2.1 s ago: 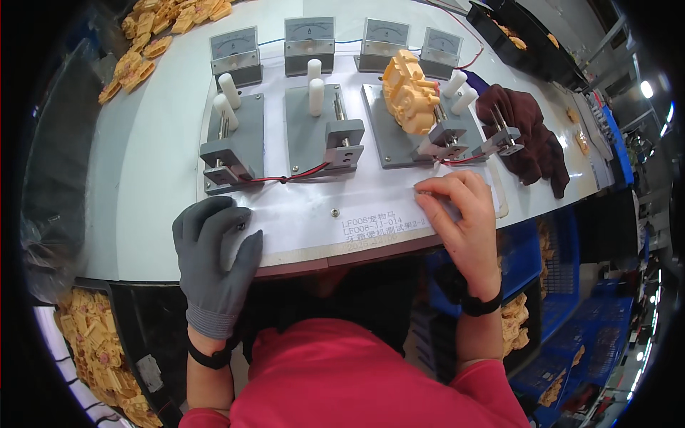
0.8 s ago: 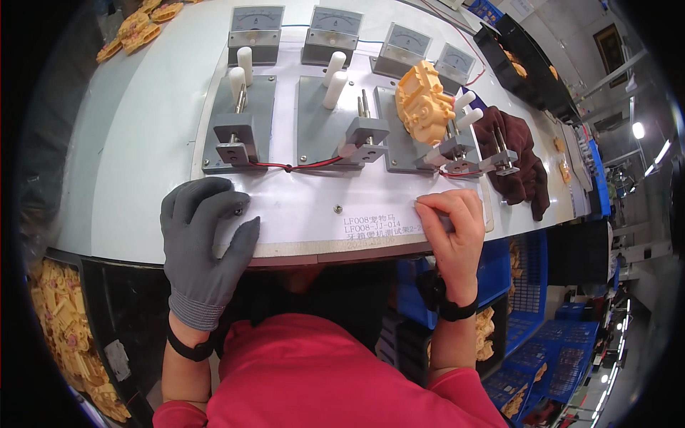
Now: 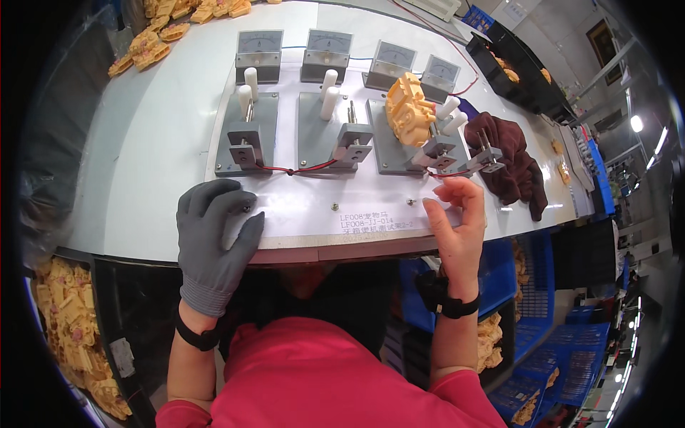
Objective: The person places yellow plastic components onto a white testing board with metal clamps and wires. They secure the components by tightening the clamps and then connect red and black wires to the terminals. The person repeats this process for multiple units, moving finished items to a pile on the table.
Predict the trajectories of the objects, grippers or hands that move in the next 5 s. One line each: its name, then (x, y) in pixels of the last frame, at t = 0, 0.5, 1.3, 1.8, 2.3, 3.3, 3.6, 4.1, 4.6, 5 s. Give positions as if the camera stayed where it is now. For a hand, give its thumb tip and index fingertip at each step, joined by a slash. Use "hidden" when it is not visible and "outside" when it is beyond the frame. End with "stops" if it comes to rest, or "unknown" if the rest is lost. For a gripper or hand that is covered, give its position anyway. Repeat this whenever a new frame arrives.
yellow plastic gearbox: (409, 109) (409, 109) (409, 109) (411, 114) (400, 94) hidden hidden hidden hidden hidden
yellow plastic gearbox: hidden hidden hidden hidden hidden hidden hidden (160, 44) (164, 74) (157, 85)
yellow plastic gearbox: hidden hidden hidden hidden hidden (152, 52) (152, 52) (155, 57) (183, 101) (183, 101)
left hand: (255, 222)/(246, 202) (249, 223)/(243, 201) (254, 224)/(245, 200) (385, 120)/(429, 95) (351, 117)/(444, 75) (155, 75)/(139, 61) (158, 44)/(135, 37) (179, 68)/(168, 64) (178, 66)/(170, 57) (155, 106)/(161, 87)
right hand: (425, 203)/(445, 183) (428, 200)/(443, 183) (421, 196)/(427, 186) (424, 171)/(430, 160) (399, 185)/(476, 151) (480, 320)/(501, 319) (463, 315)/(490, 307) (467, 324)/(491, 313) (472, 312)/(495, 303) (462, 303)/(468, 301)

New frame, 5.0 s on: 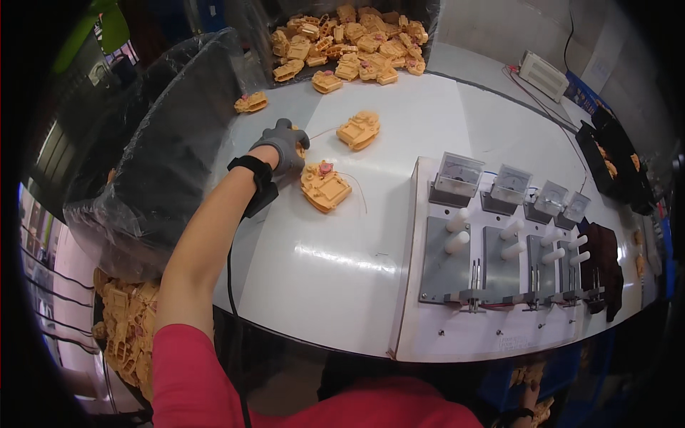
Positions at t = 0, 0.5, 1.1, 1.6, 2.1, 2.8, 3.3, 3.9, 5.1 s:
yellow plastic gearbox: (299, 144) (311, 193) (314, 230) (346, 270) (351, 264) (371, 240) (435, 209) (472, 247) (456, 238)
yellow plastic gearbox: (324, 186) (324, 186) (324, 186) (324, 186) (324, 186) (324, 186) hidden hidden (365, 200)
left hand: (298, 169)/(302, 147) (313, 213)/(295, 175) (332, 248)/(326, 230) (302, 252)/(371, 248) (308, 240)/(369, 240) (351, 231)/(372, 226) (443, 227)/(431, 176) (486, 244)/(493, 200) (360, 227)/(367, 199)
right hand: (528, 383)/(533, 382) (497, 383)/(498, 371) (472, 372)/(476, 345) (454, 310)/(469, 281) (454, 314)/(467, 287) (449, 328)/(461, 309) (446, 331)/(458, 309) (448, 334)/(458, 311) (453, 320)/(471, 310)

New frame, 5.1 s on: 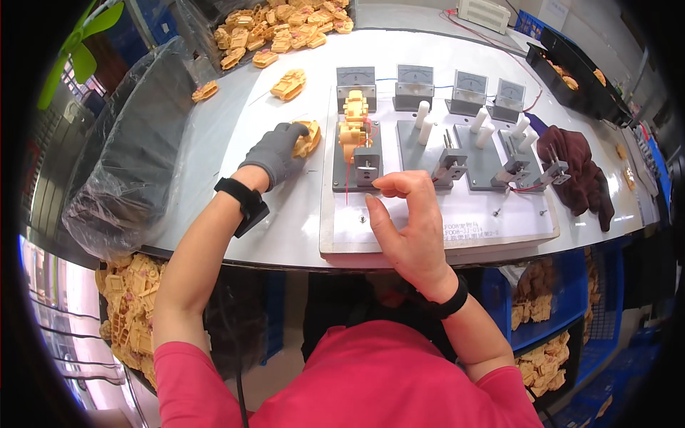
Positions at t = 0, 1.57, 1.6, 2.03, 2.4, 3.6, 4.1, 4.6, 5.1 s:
yellow plastic gearbox: (306, 139) (287, 87) (287, 87) (318, 76) (350, 76) (389, 72) (421, 103) (430, 121) (430, 121)
left hand: (299, 158)/(303, 134) (273, 101)/(303, 90) (277, 105)/(301, 91) (325, 114)/(313, 63) (351, 113)/(340, 56) (397, 65)/(366, 69) (394, 102)/(416, 86) (379, 129)/(434, 87) (269, 122)/(263, 88)
right hand: (372, 202)/(381, 183) (452, 183)/(460, 161) (451, 183)/(459, 161) (446, 188)/(451, 165) (440, 196)/(448, 177) (439, 200)/(449, 182) (440, 202)/(448, 182) (454, 193)/(481, 160) (455, 196)/(473, 169)

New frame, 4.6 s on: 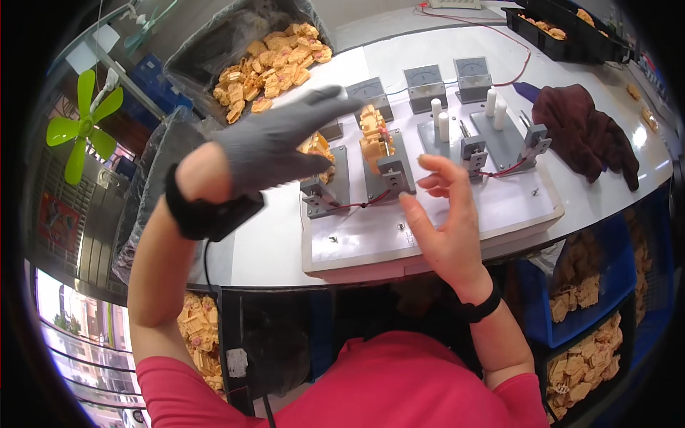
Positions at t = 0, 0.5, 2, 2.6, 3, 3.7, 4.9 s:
yellow plastic gearbox: (276, 134) (276, 134) (279, 310) (276, 300) (309, 269) (351, 187) (367, 126)
left hand: (319, 163)/(358, 106) (266, 169)/(257, 140) (237, 329)/(276, 277) (253, 325)/(271, 285) (281, 272)/(311, 245) (350, 220)/(340, 177) (326, 102)/(395, 119)
right hand: (407, 201)/(423, 160) (415, 202)/(425, 171) (336, 313)/(322, 265) (342, 238)/(345, 231) (352, 298)/(345, 252) (461, 175)/(468, 149) (463, 182)/(472, 162)

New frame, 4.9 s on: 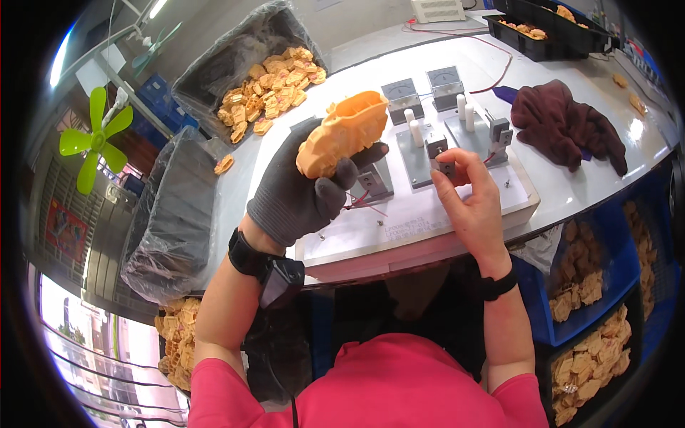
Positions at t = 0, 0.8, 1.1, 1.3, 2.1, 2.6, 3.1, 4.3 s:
yellow plastic gearbox: (342, 133) (423, 127) stops
left hand: (308, 115)/(367, 125) (434, 117)/(418, 111) (397, 126)/(410, 89) (321, 177)/(321, 132) (335, 239)/(330, 232) stops
right hand: (435, 177)/(442, 159) (437, 177)/(446, 156) (437, 170)/(448, 147) (460, 164)/(468, 150) (464, 204)/(463, 196) (465, 206)/(464, 198) (463, 201)/(464, 196) (464, 200)/(465, 195)

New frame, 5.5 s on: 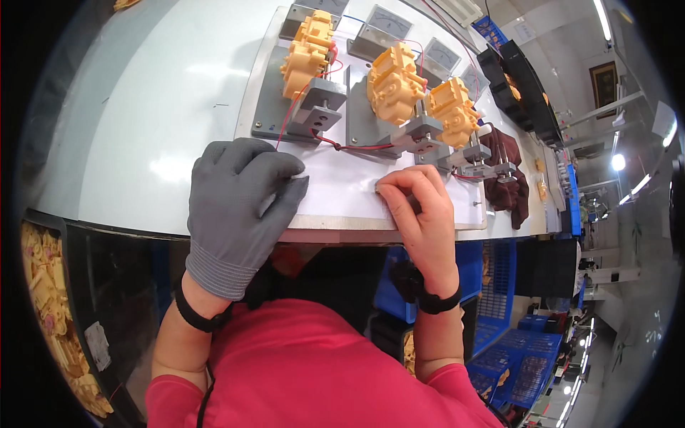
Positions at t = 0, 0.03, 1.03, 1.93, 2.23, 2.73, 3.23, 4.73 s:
left hand: (292, 179)/(289, 169) (293, 180)/(290, 169) (295, 179)/(290, 170) (288, 185)/(287, 177) (288, 189)/(287, 179) (289, 188)/(286, 178) (287, 186)/(285, 175) (240, 158)/(236, 142)

